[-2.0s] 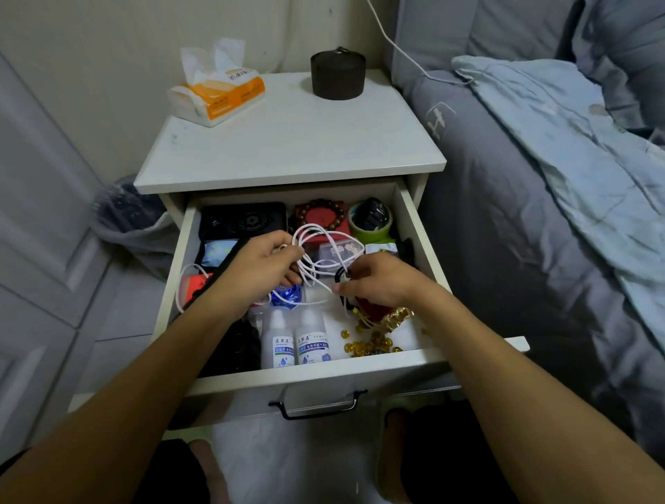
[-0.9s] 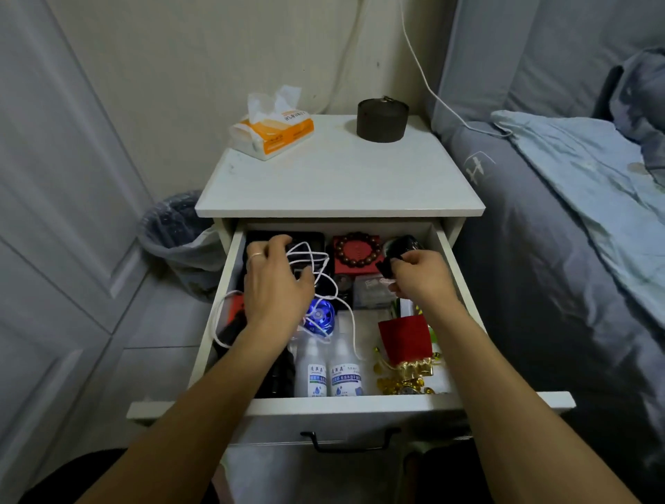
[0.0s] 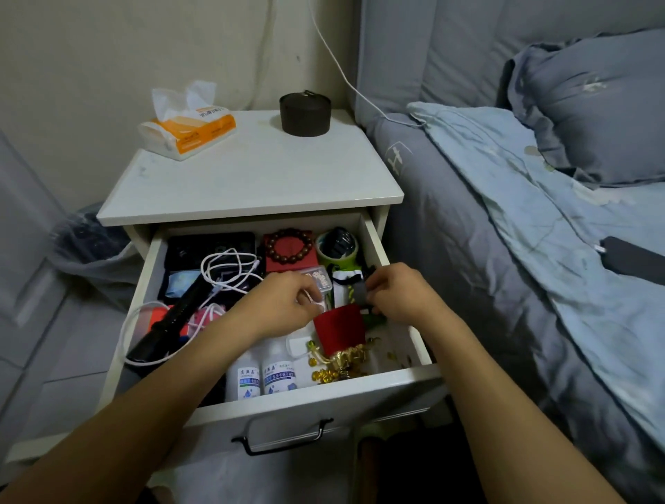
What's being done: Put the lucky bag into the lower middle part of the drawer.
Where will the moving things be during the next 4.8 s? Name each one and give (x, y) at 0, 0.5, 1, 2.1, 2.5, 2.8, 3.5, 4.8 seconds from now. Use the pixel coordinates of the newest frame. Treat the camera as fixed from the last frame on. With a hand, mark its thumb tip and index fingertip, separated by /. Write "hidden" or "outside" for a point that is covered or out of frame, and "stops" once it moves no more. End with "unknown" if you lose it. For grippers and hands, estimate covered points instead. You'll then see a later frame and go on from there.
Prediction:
white charging cable: (230, 271) (230, 271) (230, 271) (230, 271) (237, 327) (241, 303) (228, 271) (228, 271)
red and gold lucky bag: (340, 334) (343, 319) (336, 267) (275, 266) (254, 262) (222, 239) (291, 274) (313, 293)
left hand: (323, 306)/(322, 301) (340, 307)/(334, 305) (314, 263)/(322, 257) (259, 260)/(265, 265) (234, 256)/(239, 255) (210, 242)/(216, 240) (284, 270)/(288, 271) (296, 293)/(300, 292)
right hand: (372, 293)/(364, 288) (377, 304)/(364, 295) (370, 289)/(365, 258) (285, 335)/(295, 338) (284, 289)/(290, 304) (262, 291)/(252, 292) (360, 322)/(335, 320) (325, 367)/(321, 358)

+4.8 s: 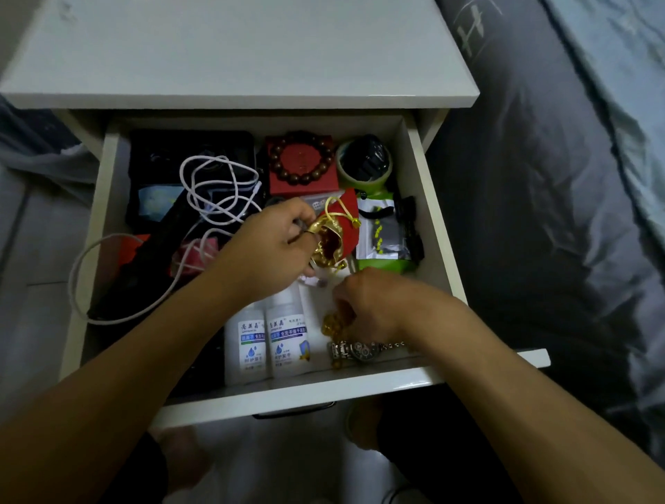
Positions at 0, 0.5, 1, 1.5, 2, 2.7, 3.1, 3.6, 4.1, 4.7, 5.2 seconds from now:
red and gold lucky bag: (335, 235) (328, 236) (329, 232) (323, 219) (323, 217) (360, 240) (332, 232) (335, 236) (340, 246) stops
metal wristwatch: (364, 350) (353, 356) (367, 284) (402, 215) (379, 229) (389, 222) stops
left hand: (312, 233)/(317, 231) (310, 231)/(313, 231) (313, 228)/(317, 225) (308, 212)/(312, 218) (308, 211)/(313, 213) (335, 234)/(337, 238) (310, 218)/(311, 224) (310, 225)/(313, 231) (318, 236)/(321, 242) (315, 229)/(318, 234) (316, 235)/(321, 240)
right hand: (343, 324)/(337, 311) (359, 345)/(354, 334) (367, 269)/(370, 273) (397, 182)/(393, 184) (383, 210)/(374, 203) (376, 241)/(379, 241) (369, 305)/(372, 282) (363, 300)/(351, 270) (362, 281)/(355, 276) (375, 283)/(367, 273) (359, 314)/(354, 286)

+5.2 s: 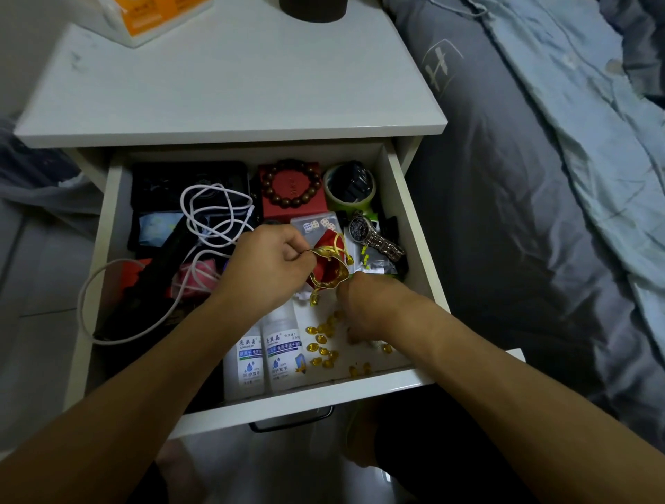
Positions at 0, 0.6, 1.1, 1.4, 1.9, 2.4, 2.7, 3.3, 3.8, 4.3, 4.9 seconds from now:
red and gold lucky bag: (328, 262) (329, 263) (332, 259) (328, 240) (340, 273) (331, 250) (330, 250) (330, 253) (331, 254) (330, 253) (336, 260)
silver coin: (374, 338) (374, 338) (374, 338) (374, 338) hidden hidden hidden hidden hidden hidden (360, 274)
left hand: (307, 252)/(312, 256) (307, 254)/(311, 260) (323, 238)/(321, 247) (313, 221)/(314, 232) (330, 250)/(324, 265) (318, 230)/(313, 242) (316, 230)/(312, 244) (316, 232)/(310, 246) (316, 235)/(311, 248) (316, 234)/(311, 249) (323, 240)/(316, 252)
right hand: (351, 326)/(345, 299) (356, 299)/(345, 289) (346, 242)/(343, 241) (359, 234)/(350, 240) (366, 344)/(376, 332) (360, 346)/(357, 314) (359, 335)/(348, 310) (357, 325)/(349, 306) (353, 329)/(346, 309) (353, 327)/(350, 316) (358, 265)/(362, 264)

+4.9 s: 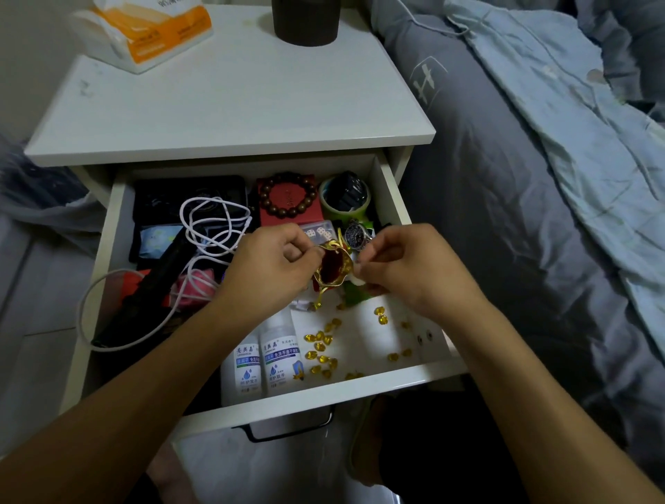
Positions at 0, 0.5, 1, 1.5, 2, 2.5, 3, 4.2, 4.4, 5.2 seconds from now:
red and gold lucky bag: (332, 265) (317, 241) (317, 244) (326, 252) (325, 251) (332, 260) (338, 264) (339, 258) (340, 259) (344, 275)
small gold beads: (323, 348) (323, 348) (323, 348) (323, 348) (327, 355) (347, 373) hidden hidden (375, 365) (354, 368)
left hand: (320, 246)/(313, 258) (299, 224)/(301, 235) (301, 226)/(302, 237) (312, 232)/(311, 243) (312, 231)/(309, 245) (318, 243)/(313, 255) (325, 246)/(322, 257) (327, 237)/(322, 250) (329, 239)/(325, 251) (336, 254)/(328, 266)
right hand: (354, 269)/(358, 268) (366, 282)/(348, 281) (336, 324)/(326, 306) (381, 322)/(370, 301) (335, 344)/(304, 321) (338, 343)/(315, 351) (342, 369)/(338, 379) (370, 354)/(382, 348) (375, 358)/(388, 357) (354, 367)/(361, 371)

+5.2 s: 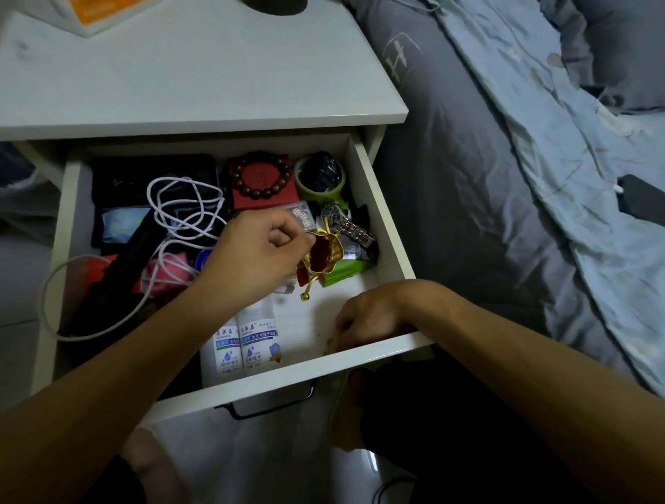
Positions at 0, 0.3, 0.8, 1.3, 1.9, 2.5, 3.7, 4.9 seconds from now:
red and gold lucky bag: (321, 255) (320, 256) (315, 255) (315, 253) (301, 270) (303, 281) (304, 260) (306, 257)
small gold beads: (332, 344) (334, 346) (348, 305) (365, 256) (343, 256) (321, 260) hidden hidden
left hand: (313, 234)/(305, 246) (311, 235)/(305, 247) (308, 236)/(303, 249) (304, 235)/(300, 248) (294, 236)/(299, 249) (304, 253)/(308, 265) (291, 240)/(295, 252) (293, 238)/(295, 250)
right hand: (333, 343)/(339, 347) (330, 344)/(351, 351) (326, 257)/(357, 274) (343, 223)/(342, 238) (333, 229)/(311, 240) (332, 240)/(310, 248) (329, 309)/(317, 291) (334, 345)/(336, 354)

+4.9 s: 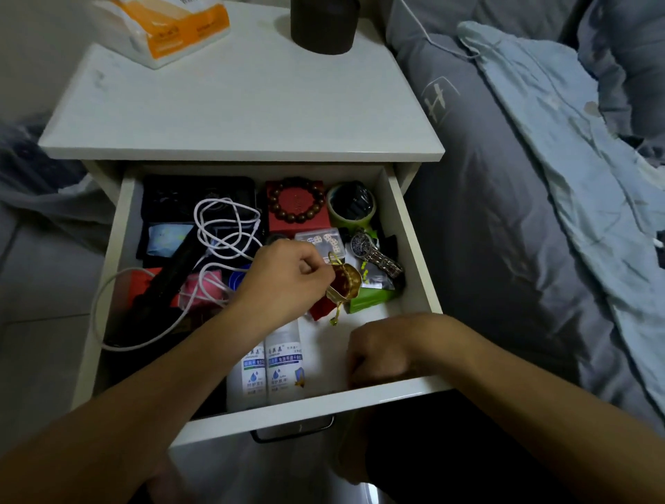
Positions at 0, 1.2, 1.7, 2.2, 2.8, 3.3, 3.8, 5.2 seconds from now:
red and gold lucky bag: (338, 287) (340, 291) (343, 295) (346, 294) (335, 306) (347, 306) (345, 309) (349, 313)
left hand: (326, 267)/(328, 279) (331, 271)/(330, 281) (332, 275)/(333, 286) (334, 275)/(336, 287) (334, 277)/(336, 290) (334, 295)/(331, 307) (336, 294)/(329, 307) (335, 299)/(334, 314)
right hand: (357, 376)/(358, 385) (386, 369)/(393, 371) (363, 374)/(378, 384) (378, 258)/(379, 281) (371, 249)/(344, 276) (383, 345)/(377, 342) (390, 361)/(394, 357) (370, 335)/(362, 329)

